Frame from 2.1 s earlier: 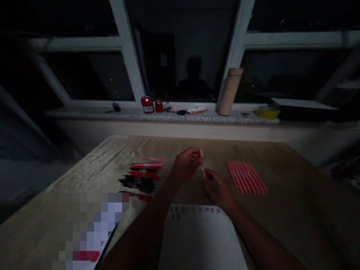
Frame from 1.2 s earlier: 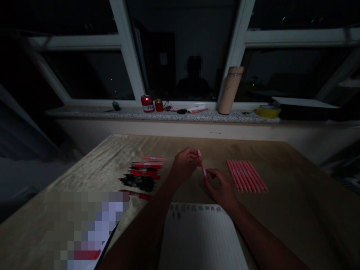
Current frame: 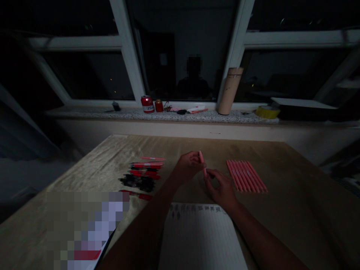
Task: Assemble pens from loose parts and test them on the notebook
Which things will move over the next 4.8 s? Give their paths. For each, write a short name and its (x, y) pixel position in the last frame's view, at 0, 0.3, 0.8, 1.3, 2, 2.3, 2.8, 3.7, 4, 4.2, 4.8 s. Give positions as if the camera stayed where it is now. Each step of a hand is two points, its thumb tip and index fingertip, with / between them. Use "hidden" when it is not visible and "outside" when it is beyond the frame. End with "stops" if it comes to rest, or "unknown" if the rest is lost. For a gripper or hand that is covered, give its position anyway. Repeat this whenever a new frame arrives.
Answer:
pink pen: (204, 167) (204, 166) (203, 164) (200, 161) (199, 161) (198, 161) (199, 161) (198, 160) (198, 161) (199, 161) (200, 167)
left hand: (208, 166)/(204, 159) (208, 165)/(205, 157) (204, 160)/(201, 158) (202, 158)/(200, 153) (201, 154)/(198, 153) (200, 153)/(197, 151) (200, 154)/(197, 150) (197, 153)/(197, 153) (198, 151)/(197, 156) (198, 152)/(198, 157) (192, 165)/(193, 166)
right hand: (207, 179)/(204, 173) (207, 179)/(204, 172) (205, 179)/(204, 168) (205, 178)/(205, 169) (207, 177)/(205, 176) (207, 177)/(208, 169) (205, 178)/(205, 172) (210, 174)/(206, 179) (208, 175)/(206, 173) (212, 173)/(209, 183) (218, 167)/(215, 175)

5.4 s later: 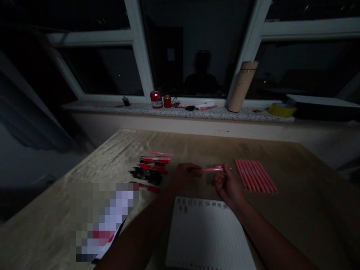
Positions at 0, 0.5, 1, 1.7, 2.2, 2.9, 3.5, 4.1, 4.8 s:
left hand: (202, 171)/(203, 172) (203, 178)/(202, 174) (201, 179)/(202, 175) (202, 179)/(202, 176) (201, 177)/(200, 173) (200, 177)/(200, 173) (199, 176)/(200, 173) stops
right hand: (225, 164)/(216, 167) (232, 164)/(222, 173) (233, 165)/(224, 173) (233, 165)/(225, 174) (233, 162)/(222, 168) (213, 172)/(216, 174) (213, 173)/(216, 174) (213, 173)/(219, 169) (213, 174)/(218, 168)

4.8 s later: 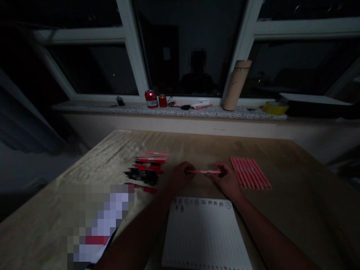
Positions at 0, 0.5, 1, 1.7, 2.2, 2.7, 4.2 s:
left hand: (194, 174)/(194, 172) (196, 173)/(194, 170) (196, 171)/(195, 170) (196, 169)/(193, 176) (194, 166)/(193, 175) (190, 162)/(188, 174) (189, 162)/(187, 175)

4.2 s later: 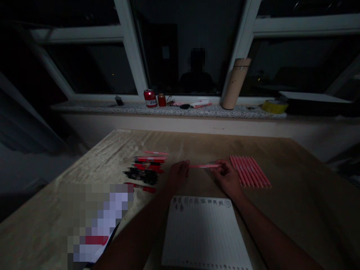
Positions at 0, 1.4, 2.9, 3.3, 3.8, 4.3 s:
pink pen: (204, 166) (206, 166) (216, 175) (209, 184) (207, 195) (206, 196)
left hand: (188, 161)/(187, 174) (192, 167)/(192, 166) (198, 173)/(198, 173) (192, 167)/(192, 172) (196, 176)/(190, 180) (196, 175)/(190, 180)
right hand: (212, 169)/(216, 164) (213, 167)/(215, 165) (203, 175)/(206, 176) (194, 188)/(198, 190) (190, 199)/(200, 202) (191, 200)/(199, 203)

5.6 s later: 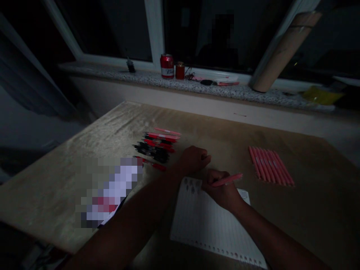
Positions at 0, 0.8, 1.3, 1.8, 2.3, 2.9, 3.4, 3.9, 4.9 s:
pink pen: (223, 181) (222, 181) (227, 177) (240, 162) (239, 158) (239, 149) (265, 159) (294, 156) (285, 162)
left hand: (209, 158)/(201, 163) (210, 157)/(201, 163) (210, 157)/(200, 162) (219, 161)/(214, 164) (217, 163)/(213, 164) (218, 162)/(215, 162) (270, 153)/(266, 139) (297, 139)/(291, 135) (277, 146)/(275, 148)
right hand: (204, 184)/(214, 189) (203, 186)/(214, 190) (206, 181)/(218, 185) (223, 155)/(223, 163) (240, 148)/(225, 157) (255, 142)/(233, 148) (262, 169)/(256, 176) (296, 169)/(289, 173) (296, 180)/(287, 174)

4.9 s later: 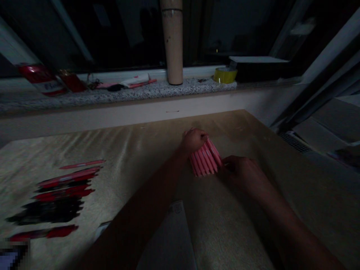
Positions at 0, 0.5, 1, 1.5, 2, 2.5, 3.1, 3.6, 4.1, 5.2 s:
pink pen: (69, 177) (69, 177) (69, 177) (69, 177) (69, 177) (69, 177) (69, 177) (69, 177) (69, 177) (102, 169)
left hand: (208, 137)/(209, 138) (208, 138)/(209, 139) (208, 139)/(208, 140) (208, 138)/(208, 139) (210, 140)/(210, 140) (208, 138)/(208, 137) (213, 125)/(212, 125) (168, 158)/(170, 159) (38, 219)/(47, 218) (98, 176)/(105, 171)
right hand: (224, 169)/(218, 164) (224, 169)/(218, 166) (222, 169)/(217, 166) (222, 168)/(218, 164) (223, 162)/(220, 161) (224, 161)/(220, 159) (223, 160)/(219, 158) (193, 166)/(192, 165) (106, 203)/(115, 202) (131, 200)/(137, 203)

